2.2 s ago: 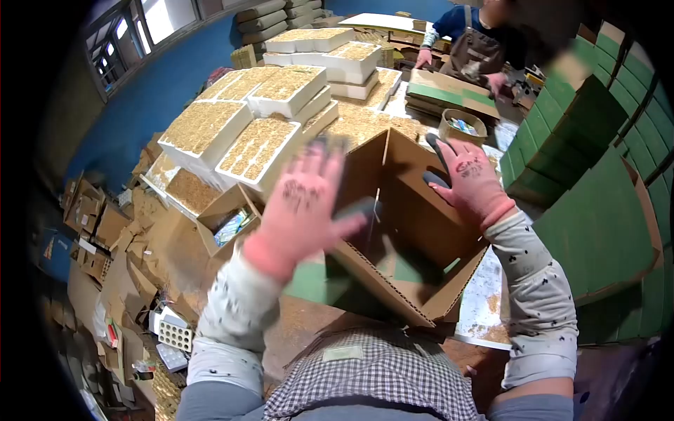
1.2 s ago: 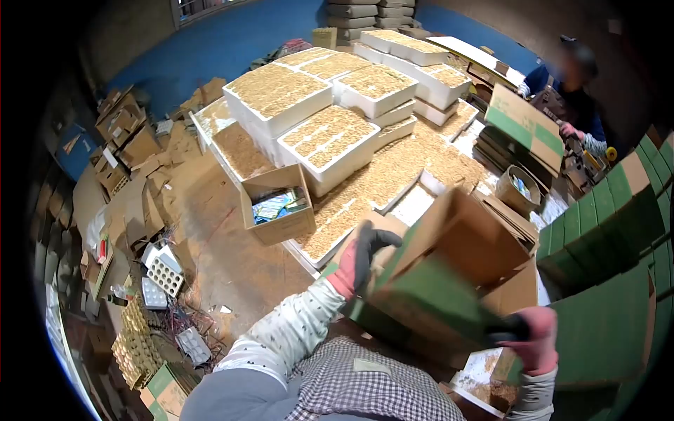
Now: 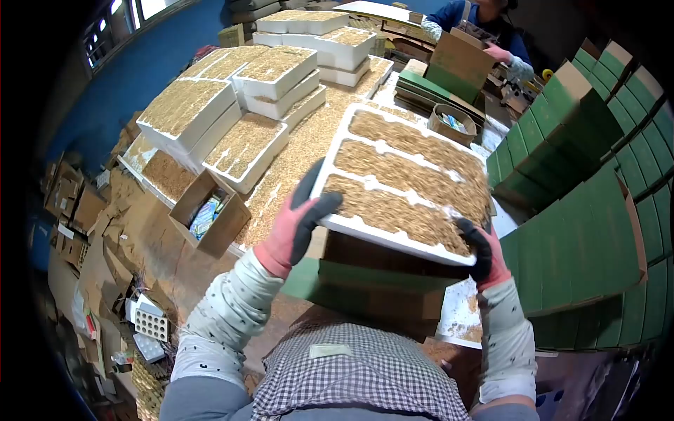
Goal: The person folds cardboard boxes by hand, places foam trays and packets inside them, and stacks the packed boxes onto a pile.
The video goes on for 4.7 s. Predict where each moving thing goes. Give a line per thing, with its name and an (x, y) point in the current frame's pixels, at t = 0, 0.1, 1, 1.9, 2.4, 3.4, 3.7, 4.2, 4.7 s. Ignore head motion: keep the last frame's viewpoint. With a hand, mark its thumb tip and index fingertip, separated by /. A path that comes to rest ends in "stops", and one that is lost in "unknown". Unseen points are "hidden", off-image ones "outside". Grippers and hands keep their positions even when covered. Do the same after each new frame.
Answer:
green and brown cardboard box: (384, 268) (384, 268) (384, 268) (384, 268) (391, 227) (658, 246) (653, 210) stops
green and brown cardboard box: (303, 274) (303, 274) (303, 274) (303, 274) (303, 274) (303, 274) (399, 258) (422, 213) (405, 207)
white foam tray filled with husks: (405, 184) (425, 201) (384, 234) hidden hidden hidden hidden hidden hidden
brown cardboard sheet: hidden hidden (442, 152) (398, 226) (379, 231) hidden hidden hidden hidden
left hand: (330, 196)/(336, 180) (325, 215)/(325, 184) (198, 204)/(191, 197) (378, 244)/(384, 221) (350, 250)/(335, 212) (582, 180)/(582, 175) (396, 211)/(396, 190) (402, 236)/(421, 202) (363, 193)/(366, 169)
right hand: (482, 224)/(471, 204) (493, 242)/(490, 227) (464, 167)/(471, 161) (441, 239)/(433, 235) (439, 227)/(445, 215) (668, 263)/(663, 273) (643, 295)/(655, 289) (469, 222)/(481, 196) (484, 294)/(447, 242)

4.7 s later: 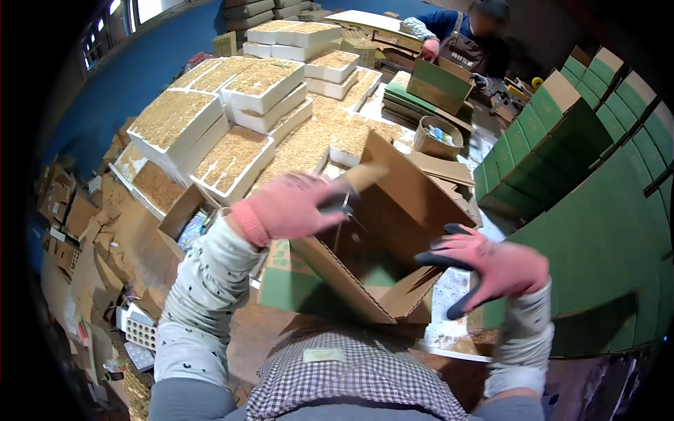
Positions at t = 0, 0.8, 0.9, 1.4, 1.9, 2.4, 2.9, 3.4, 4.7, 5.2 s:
green and brown cardboard box: (379, 232) (356, 216) (373, 223) (371, 223) (374, 224) (384, 261) (384, 261) (356, 220) (369, 217) (369, 217)
white foam tray filled with husks: (232, 160) (232, 160) (232, 160) (232, 157) (244, 167) (368, 163) (403, 215) (367, 226) (367, 226) hidden
small open carton of packets: (192, 223) (192, 223) (192, 223) (192, 223) (192, 223) (192, 223) (192, 223) (194, 219) (230, 156) (230, 156)
brown cardboard sheet: hidden hidden hidden hidden hidden hidden hidden hidden (446, 128) (368, 222)
left hand: (341, 215)/(345, 190) (295, 202)/(302, 185) (297, 211)/(294, 198) (219, 172)/(204, 196) (254, 176)/(239, 207) (291, 188)/(304, 176) (324, 220)/(319, 193) (204, 246)/(199, 223) (336, 177)/(339, 136) (285, 214)/(290, 159)
right hand: (463, 312)/(425, 262) (457, 262)/(458, 240) (429, 282)/(434, 261) (413, 284)/(407, 268) (412, 283)/(404, 262) (479, 222)/(458, 193) (474, 240)/(466, 232) (418, 242)/(424, 219) (489, 158)/(506, 147) (439, 235)/(443, 233)

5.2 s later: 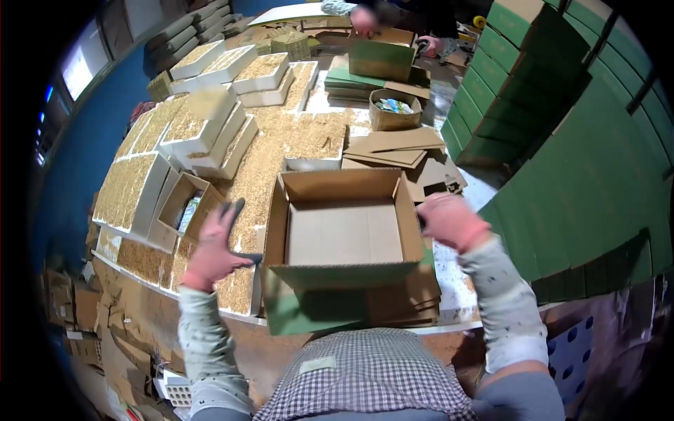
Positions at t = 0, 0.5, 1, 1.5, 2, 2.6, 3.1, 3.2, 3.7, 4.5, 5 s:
green and brown cardboard box: (342, 229) (374, 261) hidden (656, 146) hidden hidden hidden hidden hidden hidden hidden
green and brown cardboard box: (326, 308) (326, 308) (326, 308) (326, 308) (360, 230) (348, 247) (371, 246) (354, 265) (352, 242) (346, 246) (350, 246)
white foam tray filled with husks: (237, 282) (237, 282) (237, 282) (237, 282) (237, 282) (237, 282) (237, 282) (237, 282) (237, 282) (233, 270) (196, 243)
brown cardboard sheet: (342, 234) (363, 259) hidden hidden hidden hidden hidden hidden hidden hidden hidden
left hand: (256, 259)/(239, 200) (327, 270)/(326, 239) (599, 109)/(584, 89) (551, 152)/(543, 125) (341, 204)/(338, 173) (277, 227)/(256, 190) (341, 196)/(324, 175) (327, 195)/(308, 171) (224, 254)/(211, 252) (235, 299)/(215, 311) (173, 319)/(172, 299)
right hand: (422, 223)/(425, 219) (404, 294)/(443, 251) unknown

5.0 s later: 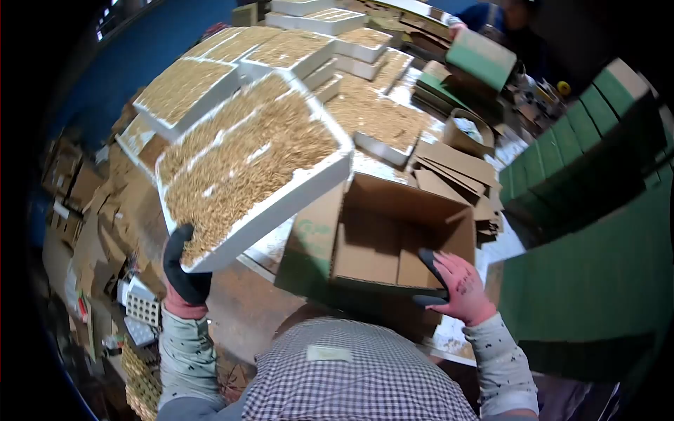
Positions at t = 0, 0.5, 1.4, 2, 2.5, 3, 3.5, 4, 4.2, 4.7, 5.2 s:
green and brown cardboard box: (402, 240) (388, 249) (388, 249) (388, 249) (388, 249) (386, 249) hidden hidden hidden hidden hidden
green and brown cardboard box: (307, 247) (307, 247) (307, 247) (307, 247) (307, 247) (307, 247) (307, 247) (307, 247) (307, 247) (307, 247) (395, 278)
white foam tray filled with husks: (251, 168) (431, 231) (365, 267) (365, 267) hidden hidden hidden hidden hidden hidden hidden
brown cardboard sheet: hidden hidden (448, 196) (401, 185) (393, 257) (375, 252) hidden hidden hidden hidden hidden
left hand: (190, 237)/(199, 215) (346, 242)/(341, 196) (242, 122)/(238, 119) (370, 204)/(372, 184) (316, 249)/(334, 195) (341, 272)/(326, 228) (631, 183)/(628, 166) (658, 190)/(659, 174) (649, 209)/(647, 191) (406, 196)/(409, 169) (379, 228)/(368, 209)
right hand: (426, 303)/(431, 257) (490, 286)/(494, 268) (482, 211)/(485, 198) (445, 215)/(437, 200) (464, 255)/(466, 241) (431, 243)/(431, 239) unknown

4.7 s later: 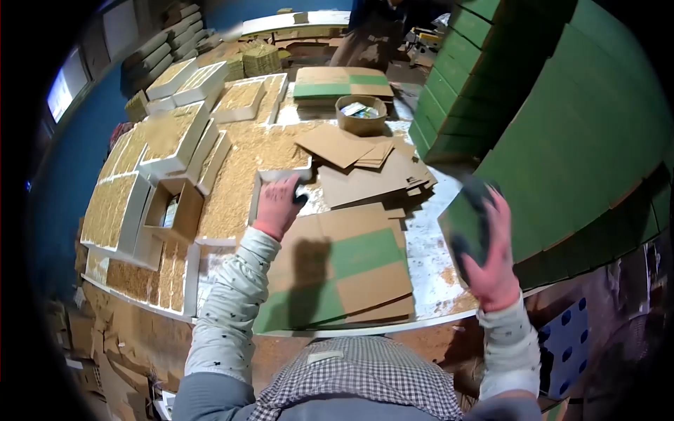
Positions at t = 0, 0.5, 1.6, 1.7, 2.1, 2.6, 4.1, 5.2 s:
green and brown cardboard box: (335, 268) (350, 275) (339, 242) (340, 242) (327, 271) (360, 245) (318, 248) (318, 248)
white foam tray filled with husks: (226, 200) (226, 200) (226, 200) (226, 200) (226, 200) (226, 200) (315, 226) (309, 222)
left hand: (308, 208)/(299, 185) (309, 245)/(296, 233) (281, 260)/(269, 241) (302, 235)/(286, 236) (274, 234)/(259, 226) (272, 268)/(251, 264) (257, 253)/(242, 226) (266, 249)/(274, 204)
right hand: (456, 250)/(480, 196) (376, 270)/(375, 237) (358, 299)/(332, 243) (347, 280)/(329, 253) (354, 256)/(350, 230) (385, 289)/(383, 273) (360, 231)/(355, 218) (387, 157)/(383, 150)

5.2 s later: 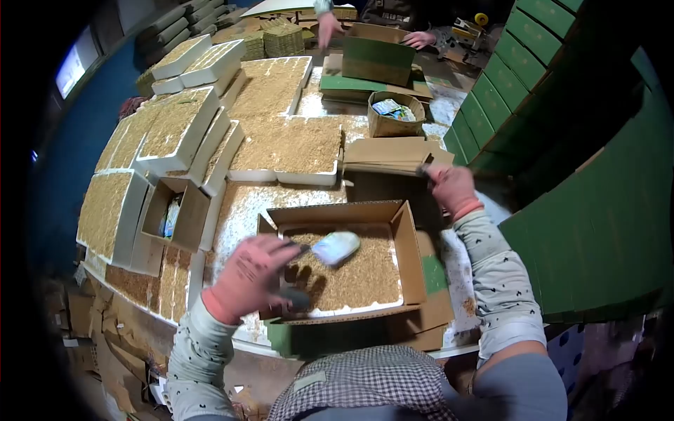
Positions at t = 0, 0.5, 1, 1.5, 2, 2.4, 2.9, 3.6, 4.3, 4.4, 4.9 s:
green and brown cardboard box: hidden hidden hidden (650, 228) (650, 228) (650, 228) (606, 192) (549, 144) (580, 131) stops
green and brown cardboard box: hidden hidden hidden (672, 184) (672, 184) (672, 184) (662, 169) (570, 119) (606, 109) stops
green and brown cardboard box: hidden hidden hidden hidden hidden hidden (650, 114) (595, 94) (629, 87) stops
green and brown cardboard box: (342, 268) (342, 268) (340, 271) (444, 246) hidden hidden hidden (621, 79) hidden hidden hidden
green and brown cardboard box: (358, 335) (358, 335) (358, 335) (358, 335) (358, 335) (358, 335) (358, 335) (358, 335) (305, 284) (298, 286) (262, 322)
brown cardboard sheet: (388, 168) (343, 266) (341, 272) (451, 289) hidden hidden hidden hidden hidden hidden hidden
stack of green boxes: (595, 232) (595, 232) (595, 232) (595, 232) (595, 232) (595, 232) (594, 210) (548, 160) (565, 150) stops
left hand: (287, 299)/(298, 248) (307, 308)/(313, 277) (294, 298)/(261, 251) (380, 277)/(379, 246) unknown
right hand: (431, 180)/(427, 170) (390, 295)/(385, 293) (375, 281)/(377, 273) (517, 355)/(566, 281) unknown

